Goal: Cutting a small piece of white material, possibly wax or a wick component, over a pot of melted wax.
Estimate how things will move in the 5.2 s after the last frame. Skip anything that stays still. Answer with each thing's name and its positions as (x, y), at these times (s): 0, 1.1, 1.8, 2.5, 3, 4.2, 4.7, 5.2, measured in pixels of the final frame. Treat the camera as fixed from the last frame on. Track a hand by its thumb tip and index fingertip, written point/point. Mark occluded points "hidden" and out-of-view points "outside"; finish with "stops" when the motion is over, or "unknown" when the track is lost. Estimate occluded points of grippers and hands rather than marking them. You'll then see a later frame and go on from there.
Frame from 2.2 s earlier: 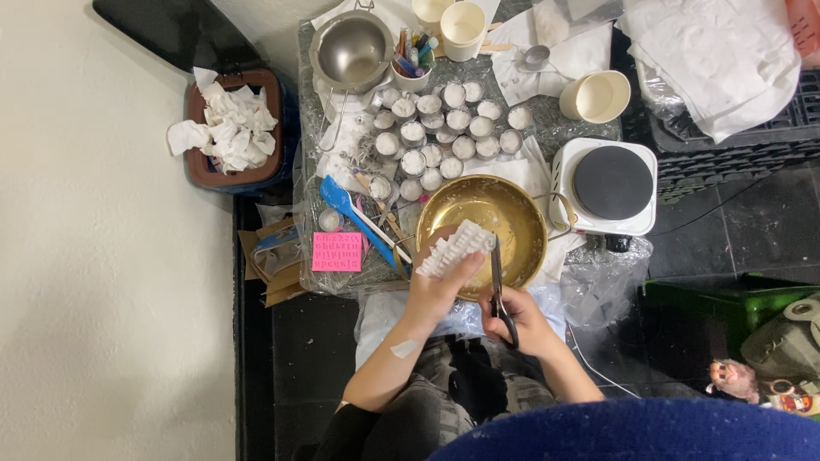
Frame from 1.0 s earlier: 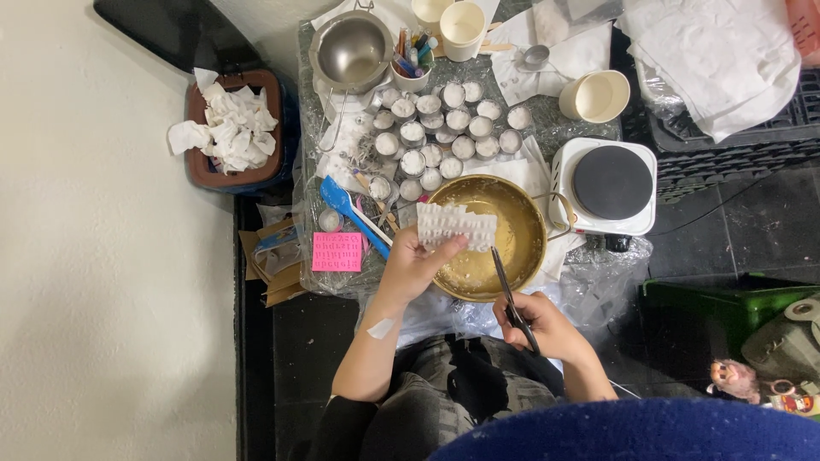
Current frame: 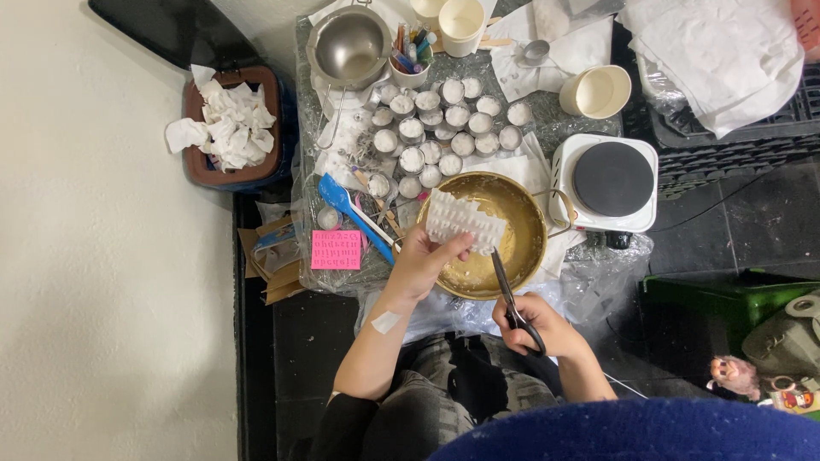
black-handled scissors: (510, 302) (497, 299) (497, 301) (497, 302) (555, 244) (553, 232) (537, 241) (484, 279)
white embossed wax sheet: (465, 223) (462, 212) (470, 218) (476, 220) (457, 208) (456, 228) stops
left hand: (469, 239)/(469, 233) (464, 233)/(464, 224) (468, 242)/(468, 235) (468, 241)/(471, 237) (465, 231)/(462, 223) (470, 242)/(478, 217) (474, 252)/(473, 239) (466, 250)/(463, 236)
right hand: (513, 336)/(510, 331) (487, 329)/(498, 322) (494, 333)/(504, 325) (497, 334)/(504, 326) (499, 264)/(523, 252) (499, 248)/(525, 238) (521, 259)/(505, 244) (480, 320)/(469, 298)

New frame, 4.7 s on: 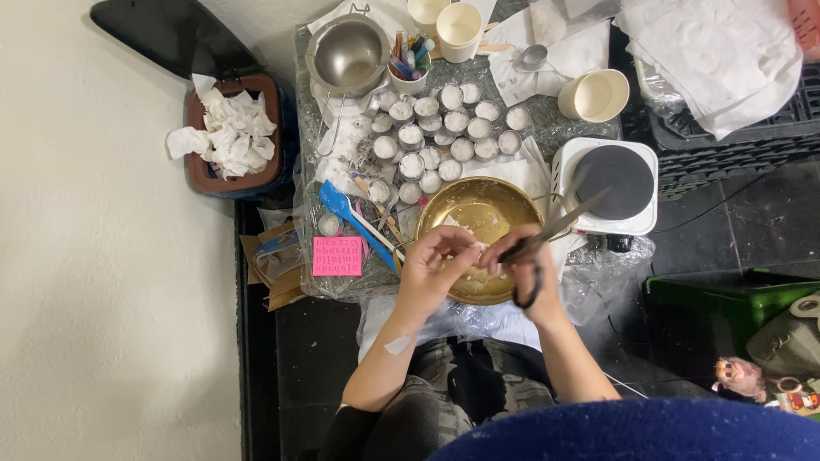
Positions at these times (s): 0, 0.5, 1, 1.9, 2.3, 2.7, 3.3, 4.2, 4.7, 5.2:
black-handled scissors: (538, 243) (487, 282) (487, 284) (499, 286) (497, 291) (499, 292) (503, 296) (504, 302) (503, 302) (510, 292)
tiny white wax piece: (482, 250) (476, 244) (476, 246) (477, 247) (480, 247) (483, 249) (478, 249) (474, 255) (472, 255) (464, 246)
left hand: (475, 255)/(474, 242) (468, 253)/(465, 239) (470, 254)/(469, 242) (472, 249)/(462, 216) (474, 251)/(473, 241) (477, 252)/(470, 244) (472, 253)/(454, 219) (470, 258)/(454, 213) (468, 256)/(453, 216) (463, 256)/(455, 222)
right hand: (522, 262)/(507, 247) (483, 323)/(472, 302) (479, 320)/(481, 306) (501, 325)/(492, 307) (495, 331)/(492, 315) (492, 327)/(495, 315) (500, 333)/(503, 323) (502, 342)/(508, 326) (500, 339)/(508, 328) (510, 331)/(505, 318)

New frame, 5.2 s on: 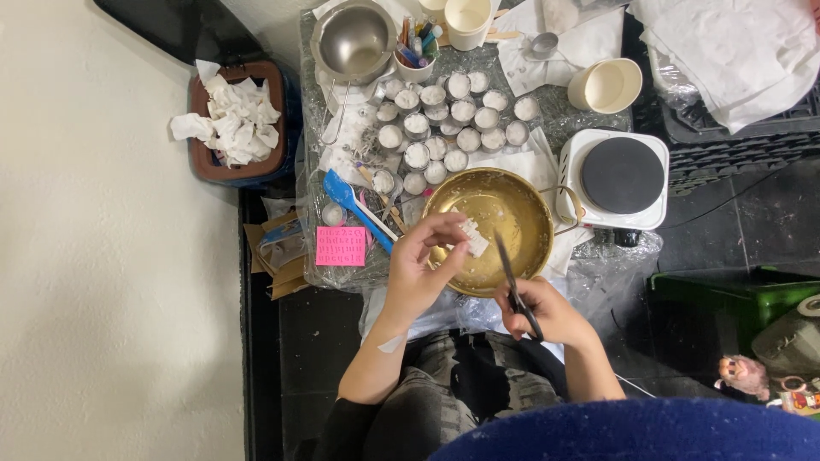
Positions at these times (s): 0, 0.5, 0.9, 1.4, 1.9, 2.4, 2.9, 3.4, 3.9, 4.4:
black-handled scissors: (514, 287) (532, 258) (544, 247) (542, 245) (543, 216) (519, 246) (494, 285) (494, 286) (494, 289) (500, 294)
white embossed wax sheet: (470, 236) (470, 236) (470, 236) (470, 234) (472, 235) (448, 227) (441, 222) (448, 223) (451, 221) (457, 221)
tiny white wax piece: (468, 239) (334, 215) hidden hidden hidden hidden hidden hidden hidden hidden
left hand: (466, 250)/(459, 215) (332, 215)/(321, 204) (411, 231)/(408, 216) (466, 253)/(465, 240) (483, 260)/(467, 219) (448, 248)/(447, 229) (444, 243)/(440, 219) (448, 245)/(445, 223) (446, 240)/(443, 219) (451, 230)/(452, 209)
right hand: (512, 326)/(508, 312) (509, 283)/(516, 280) (516, 265)/(523, 264) (515, 265)/(523, 264) (497, 243)/(519, 231) (519, 271)/(501, 253) (485, 313)/(482, 309) (485, 311)/(484, 310) (484, 310)/(486, 311) (495, 316)/(503, 320)

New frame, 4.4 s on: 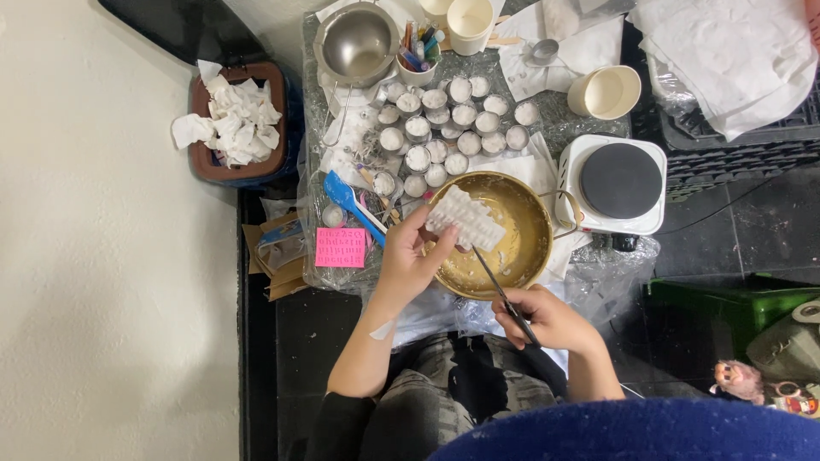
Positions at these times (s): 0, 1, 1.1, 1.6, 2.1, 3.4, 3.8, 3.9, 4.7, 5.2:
black-handled scissors: (502, 296) (534, 277) (563, 247) (569, 261) (562, 227) (567, 234) (536, 259) (555, 242) (554, 236) (503, 277)
white embossed wax sheet: (465, 220) (454, 208) (463, 215) (490, 226) (496, 239) (473, 229) stops
tiny white wax piece: hidden hidden hidden hidden hidden (504, 260) (491, 253) (489, 250) (478, 234) (484, 238)
left hand: (456, 231)/(457, 210) (451, 224)/(444, 200) (465, 235)/(458, 209) (491, 243)/(483, 222) (493, 252)/(490, 230) (497, 268)/(499, 255) (489, 254)/(483, 246) (457, 216)/(451, 205) (475, 240)/(474, 233) (478, 247)/(474, 231)
right hand: (497, 317)/(505, 322) (501, 298)/(516, 286) (507, 266)/(527, 259) (511, 248)/(544, 245) (518, 254)/(534, 241) (509, 261)/(530, 247) (536, 285)/(509, 263) (539, 267)/(519, 247) (533, 251)/(525, 242) (492, 315)/(479, 288)

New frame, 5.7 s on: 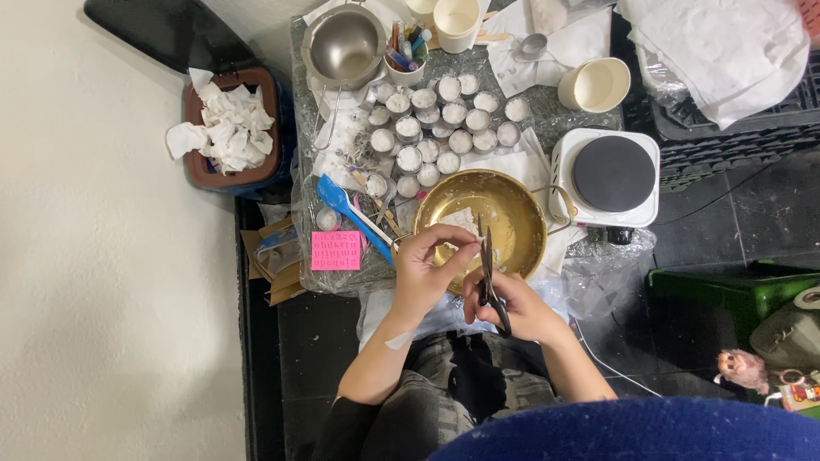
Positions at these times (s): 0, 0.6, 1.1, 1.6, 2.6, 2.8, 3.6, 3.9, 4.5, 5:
black-handled scissors: (488, 279) (489, 275) (488, 272) (496, 276) (496, 286) (500, 286) (501, 290) (500, 289) (513, 270) (537, 248)
tiny white wax piece: (480, 241) (484, 241) (483, 240) (476, 236) (473, 234) (466, 235) (474, 237) (471, 233) (428, 224) hidden
left hand: (474, 251)/(471, 240) (480, 250)/(474, 243) (479, 249)/(474, 238) (468, 246)/(468, 235) (468, 244)/(458, 229) (460, 244)/(456, 235) (465, 245)/(467, 233) (467, 247)/(462, 228) (417, 233)/(422, 223) (328, 225)/(322, 221)
right hand: (478, 316)/(470, 295) (479, 314)/(474, 295) (476, 311)/(475, 294) (488, 317)/(481, 296) (486, 323)/(490, 309) (494, 325)/(491, 307) (490, 329)/(496, 313) (489, 327)/(499, 314) (502, 304)/(497, 290) (510, 270)/(515, 266)

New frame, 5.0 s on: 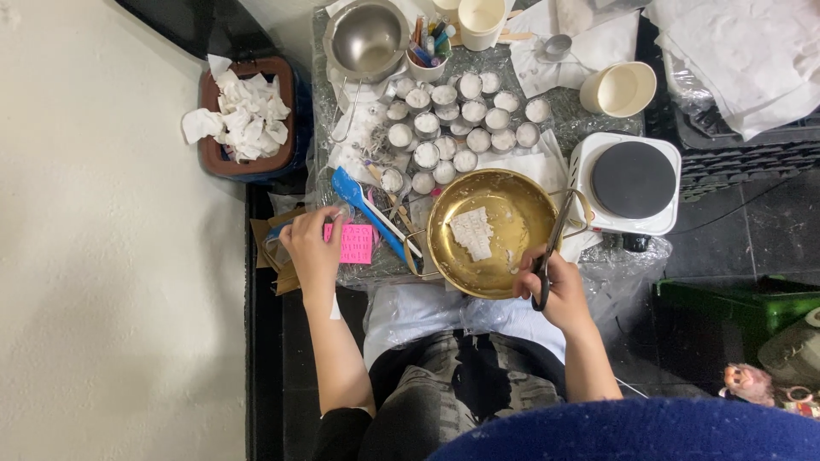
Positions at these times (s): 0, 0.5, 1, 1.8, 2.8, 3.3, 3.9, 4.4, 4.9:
black-handled scissors: (550, 250) (548, 245) (551, 243) (552, 235) (536, 248) (497, 289) (499, 291) (502, 291) (507, 292)
white embossed wax sheet: (471, 233) (475, 233) (475, 227) (470, 227) (472, 230) (463, 222) (466, 223) (468, 223) (484, 220)
left hand: (341, 217)/(335, 214) (471, 247)/(470, 217) (467, 229)/(455, 221) (463, 234)/(459, 219) (466, 242)/(459, 224) (468, 239)/(454, 218) (469, 243)/(452, 220) (467, 242)/(460, 217) (446, 231)/(464, 238)
right hand: (521, 271)/(526, 268) (518, 268)/(522, 266) (520, 250)/(525, 250) (506, 247)/(526, 241) (519, 263)/(513, 249) (486, 321)/(488, 309) (486, 320)/(494, 313) (495, 324)/(501, 315) (499, 323)/(503, 314)

